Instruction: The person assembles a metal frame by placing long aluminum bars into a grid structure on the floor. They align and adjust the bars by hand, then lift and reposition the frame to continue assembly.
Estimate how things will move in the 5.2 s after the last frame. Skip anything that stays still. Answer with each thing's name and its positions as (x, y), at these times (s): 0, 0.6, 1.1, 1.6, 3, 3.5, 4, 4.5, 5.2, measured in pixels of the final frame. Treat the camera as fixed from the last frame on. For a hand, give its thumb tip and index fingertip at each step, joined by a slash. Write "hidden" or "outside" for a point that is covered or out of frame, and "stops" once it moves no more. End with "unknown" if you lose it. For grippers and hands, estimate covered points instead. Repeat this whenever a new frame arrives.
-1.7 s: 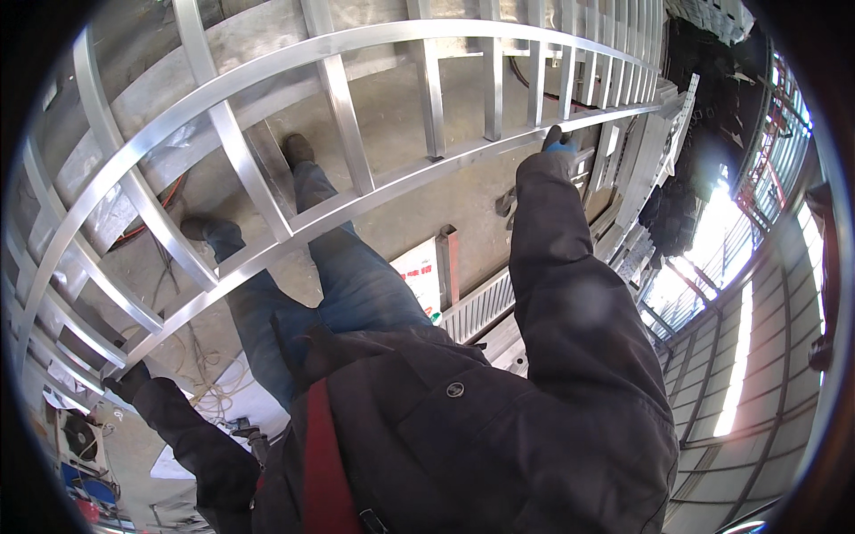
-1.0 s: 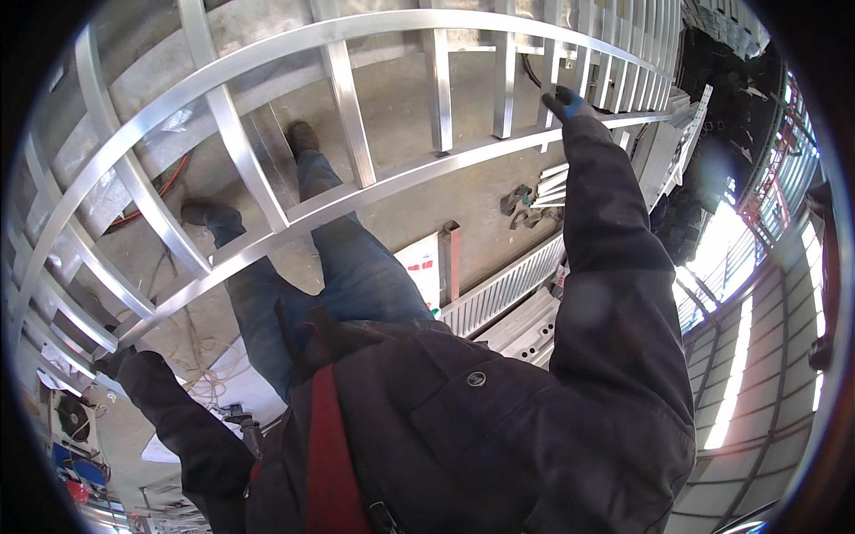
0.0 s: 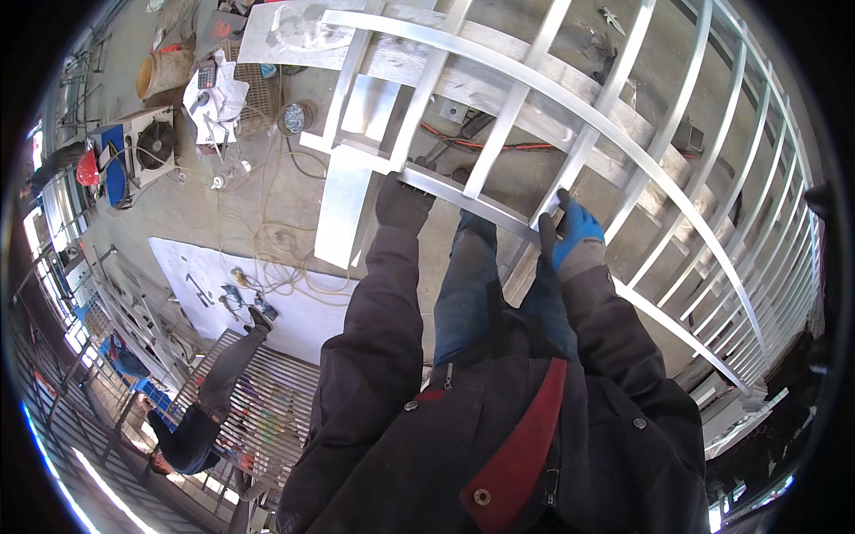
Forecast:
long aluminum rail with holes: (641, 304) (625, 319) (677, 308) (440, 193) (356, 235) (406, 193) (427, 189) (424, 187) (497, 215)
square aluminum bar: (452, 24) (452, 24) (452, 24) outside outside (496, 3) (497, 6) (498, 6) (481, 3)
left hand: (387, 173)/(407, 161) (396, 163)/(411, 157) (360, 159)/(383, 151) (355, 155)/(377, 147) (370, 153)/(389, 149) (414, 179)/(427, 178) (413, 179)/(427, 181) (407, 179)/(420, 173) (473, 208)/(477, 204)
right hand: (547, 220)/(564, 194) (554, 205)/(577, 185) (534, 194)/(540, 177) (363, 88)/(388, 84) (367, 98)/(379, 96) (406, 129)/(421, 139) (405, 140)/(421, 146) (403, 129)/(421, 143) (493, 150)/(505, 164)

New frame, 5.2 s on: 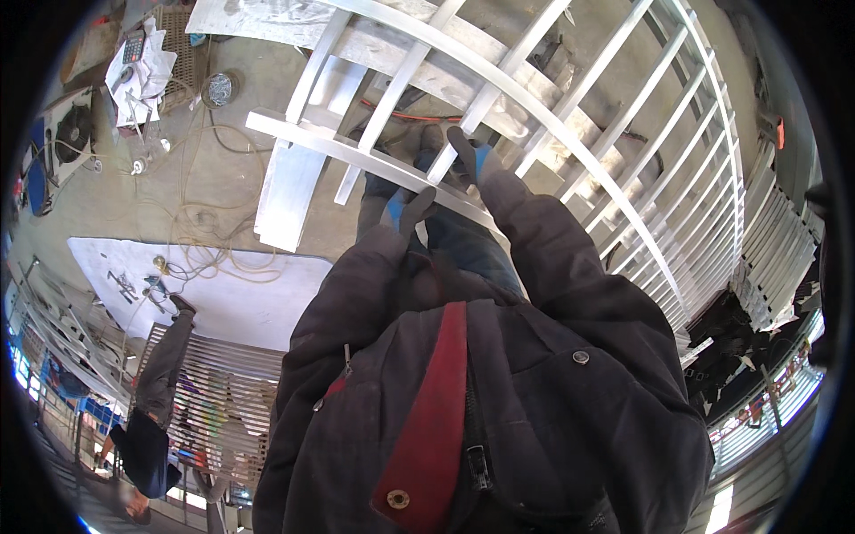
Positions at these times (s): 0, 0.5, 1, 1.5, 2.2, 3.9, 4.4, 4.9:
long aluminum rail with holes: (481, 216) (466, 208) (461, 206) (576, 211) stops
square aluminum bar: (448, 11) (448, 11) (448, 11) outside outside outside stops
square aluminum bar: (534, 33) (552, 8) (550, 3) (550, 2) (547, 12) outside stops
left hand: (429, 192)/(428, 186) (418, 186)/(414, 178) (416, 206)/(413, 192) (322, 167)/(330, 163) (352, 170)/(355, 171) outside outside outside
right hand: (448, 137)/(455, 148) (423, 162)/(421, 171) (419, 158)/(419, 165) (420, 161)/(421, 164) (428, 166)/(435, 170) outside outside unknown

